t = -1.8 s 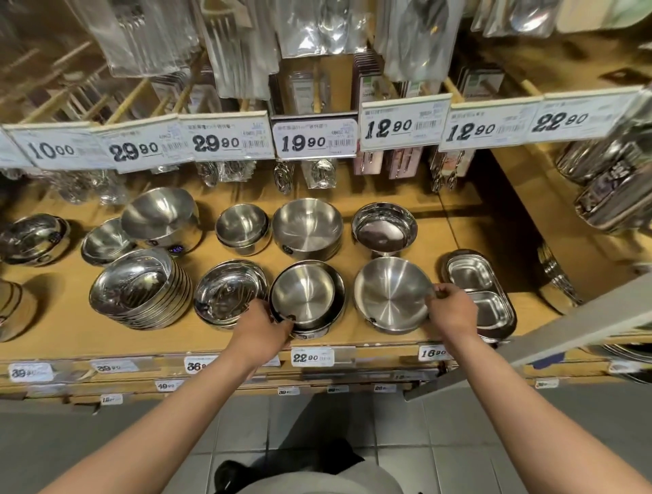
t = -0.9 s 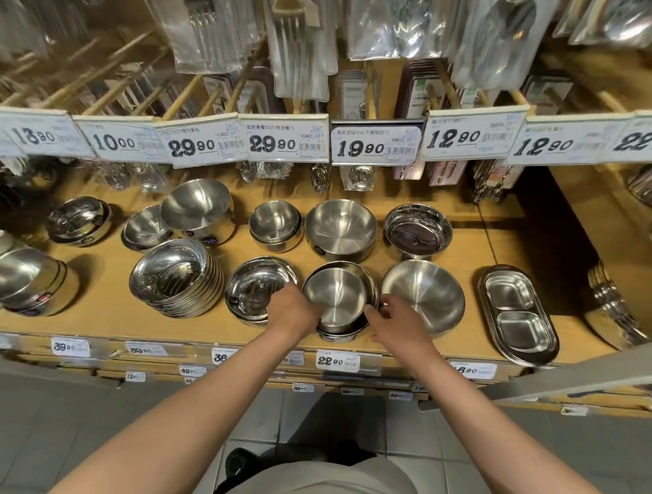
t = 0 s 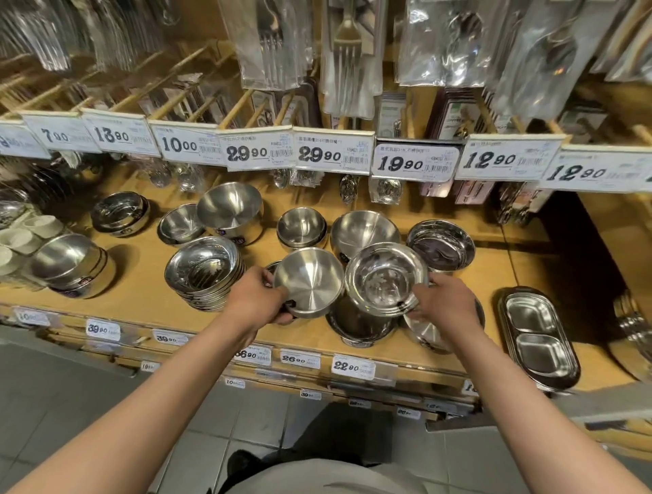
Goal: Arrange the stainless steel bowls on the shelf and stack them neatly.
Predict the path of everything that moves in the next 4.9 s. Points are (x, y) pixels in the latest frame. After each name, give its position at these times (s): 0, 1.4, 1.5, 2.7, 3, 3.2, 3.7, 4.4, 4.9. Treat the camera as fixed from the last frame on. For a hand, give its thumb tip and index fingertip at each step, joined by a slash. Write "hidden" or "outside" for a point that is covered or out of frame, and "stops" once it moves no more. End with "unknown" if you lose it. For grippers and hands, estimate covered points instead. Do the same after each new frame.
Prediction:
small brushed steel bowl: (309, 282) (112, 262) (106, 262) (144, 285) stops
shiny wide-rimmed steel bowl with blue label: (386, 279) (233, 253) (212, 246) (173, 265) (169, 265) (180, 254) (190, 245) (194, 256) (191, 248)
left hand: (285, 292)/(277, 285) (96, 278)/(97, 272) (92, 277)/(91, 273) (129, 233)/(140, 232) (158, 241)/(160, 247) (155, 246)/(152, 253) (166, 245)/(164, 249) (169, 255)/(168, 248) (164, 243)/(164, 245)
right hand: (416, 286)/(407, 287) (265, 261)/(261, 257) (245, 255)/(233, 253) (210, 265)/(197, 253) (202, 240)/(189, 237) (209, 235)/(226, 229) (215, 265)/(218, 257) (223, 270)/(223, 272) (217, 257)/(226, 251)

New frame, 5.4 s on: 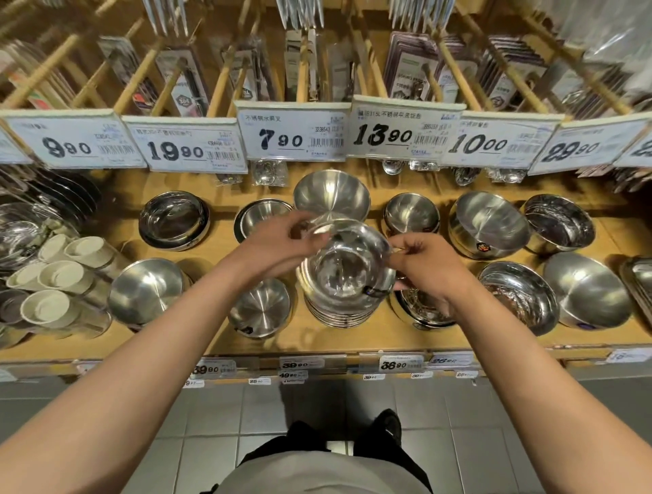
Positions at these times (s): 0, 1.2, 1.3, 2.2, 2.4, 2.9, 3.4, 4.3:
small polished steel bowl: (424, 304) (424, 304) (424, 304) (424, 304) (424, 304) (433, 294) (437, 294) (386, 271)
left hand: (329, 238)/(320, 221) (307, 277)/(308, 268) (308, 277)/(308, 264) (411, 289)/(420, 293) (428, 305)/(409, 326) (418, 311)/(419, 323) (424, 304)/(428, 318) (382, 303)/(382, 291)
right hand: (384, 261)/(376, 257) (386, 271)/(384, 274) (385, 272)/(384, 278) (508, 292)/(506, 293) (542, 306)/(539, 303) (534, 318)/(543, 304) (542, 313)/(548, 289) (405, 297)/(398, 259)

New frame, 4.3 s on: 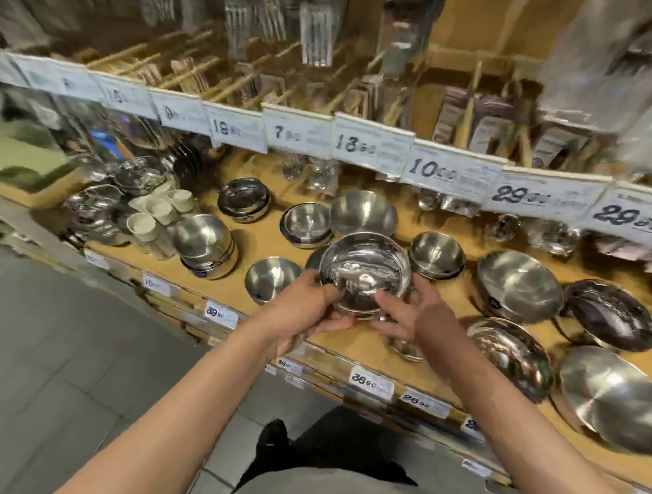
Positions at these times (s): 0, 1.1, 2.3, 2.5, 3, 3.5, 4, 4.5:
small brushed steel bowl: (273, 280) (273, 280) (252, 276) (248, 275) (261, 280) (265, 280) stops
small polished steel bowl: (364, 273) (258, 293) (271, 321) (273, 318) (291, 327) (321, 339) (424, 380) (571, 454)
left hand: (347, 295)/(351, 286) (247, 307)/(249, 291) (239, 286)/(242, 280) (232, 285)/(235, 282) (247, 286)/(248, 288) (252, 287)/(249, 297) (326, 303)/(327, 312) (404, 342)/(405, 354)
right hand: (368, 298)/(385, 272) (272, 322)/(286, 308) (285, 350)/(286, 336) (284, 347)/(293, 333) (303, 362)/(310, 342) (329, 379)/(338, 358) (435, 422)/(437, 401) outside/(581, 475)

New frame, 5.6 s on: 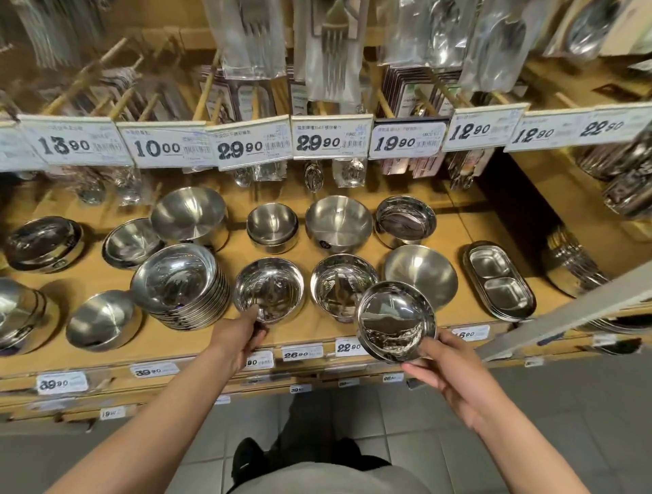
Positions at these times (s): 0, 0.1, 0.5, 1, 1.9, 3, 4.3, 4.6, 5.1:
polished steel bowl: (343, 286) (343, 286) (345, 286) (319, 272) (253, 281) (296, 257) (267, 285) stops
small polished steel bowl: (395, 321) (400, 322) (429, 326) (393, 308) (352, 289) stops
left hand: (259, 307)/(261, 321) (275, 313)/(279, 329) (336, 301)/(337, 312) (303, 300)/(303, 298) (235, 312)/(237, 310) (232, 324)/(241, 325) (223, 297)/(239, 307) (236, 303)/(241, 305) (232, 296)/(239, 297)
right hand: (411, 349)/(410, 340) (414, 349)/(414, 341) (446, 349)/(441, 337) (411, 325)/(407, 314) (369, 291)/(369, 281) (322, 263)/(316, 251) (293, 286)/(290, 272) (295, 287)/(287, 284) (292, 290)/(286, 284)

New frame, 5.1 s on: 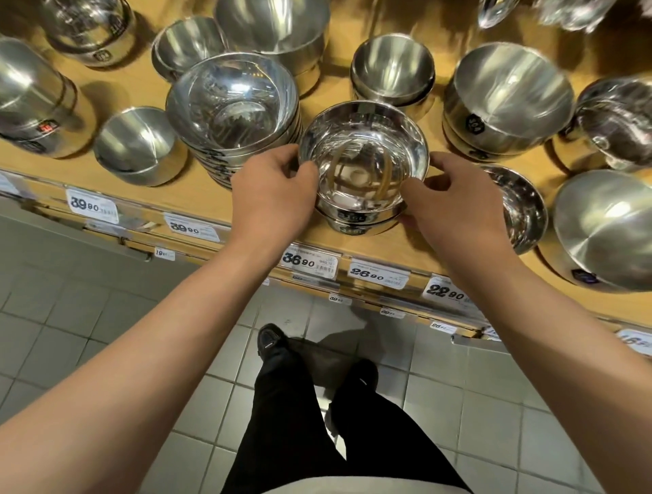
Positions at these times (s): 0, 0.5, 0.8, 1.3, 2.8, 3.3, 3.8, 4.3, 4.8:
large brushed steel bowl with black sticker: (508, 98) (508, 98) (508, 98) (508, 98) (595, 124) outside outside outside outside
left hand: (309, 160)/(316, 167) (314, 168)/(316, 176) (313, 166)/(317, 175) (291, 162)/(296, 167) (481, 89)/(500, 93) (635, 187)/(613, 205) (581, 177)/(574, 171) (595, 206)/(564, 187) (599, 192)/(574, 177)
right hand: (404, 179)/(396, 168) (414, 178)/(398, 177) (407, 174)/(411, 138) (441, 166)/(443, 162) (648, 154)/(643, 137) outside outside outside outside

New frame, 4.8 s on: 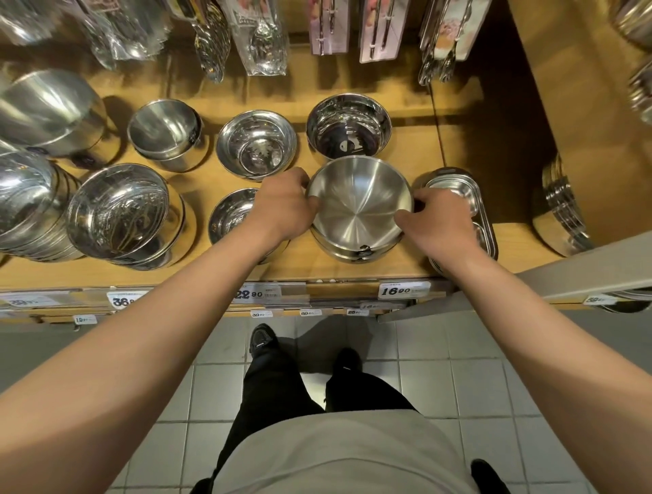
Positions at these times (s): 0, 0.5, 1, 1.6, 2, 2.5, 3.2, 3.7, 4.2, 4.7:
polished steel bowl: (348, 128) (348, 128) (348, 128) (349, 124) (321, 119) (221, 199) (94, 176) (102, 194) (115, 200) (110, 196)
left hand: (313, 192)/(307, 183) (312, 194)/(311, 185) (298, 167)/(297, 168) (214, 185)/(225, 177) (223, 153)/(233, 146) (161, 168)/(176, 186) (27, 183)/(47, 197) (50, 214)/(66, 219) (75, 223)/(70, 206) (69, 215)/(70, 203)
right hand: (401, 210)/(403, 215) (399, 215)/(402, 218) (406, 155)/(418, 148) (379, 138)/(380, 141) (357, 121)/(359, 121) (261, 170)/(247, 161) (129, 185)/(147, 160) (150, 191)/(162, 179) (156, 197)/(159, 186) (159, 202)/(142, 191)

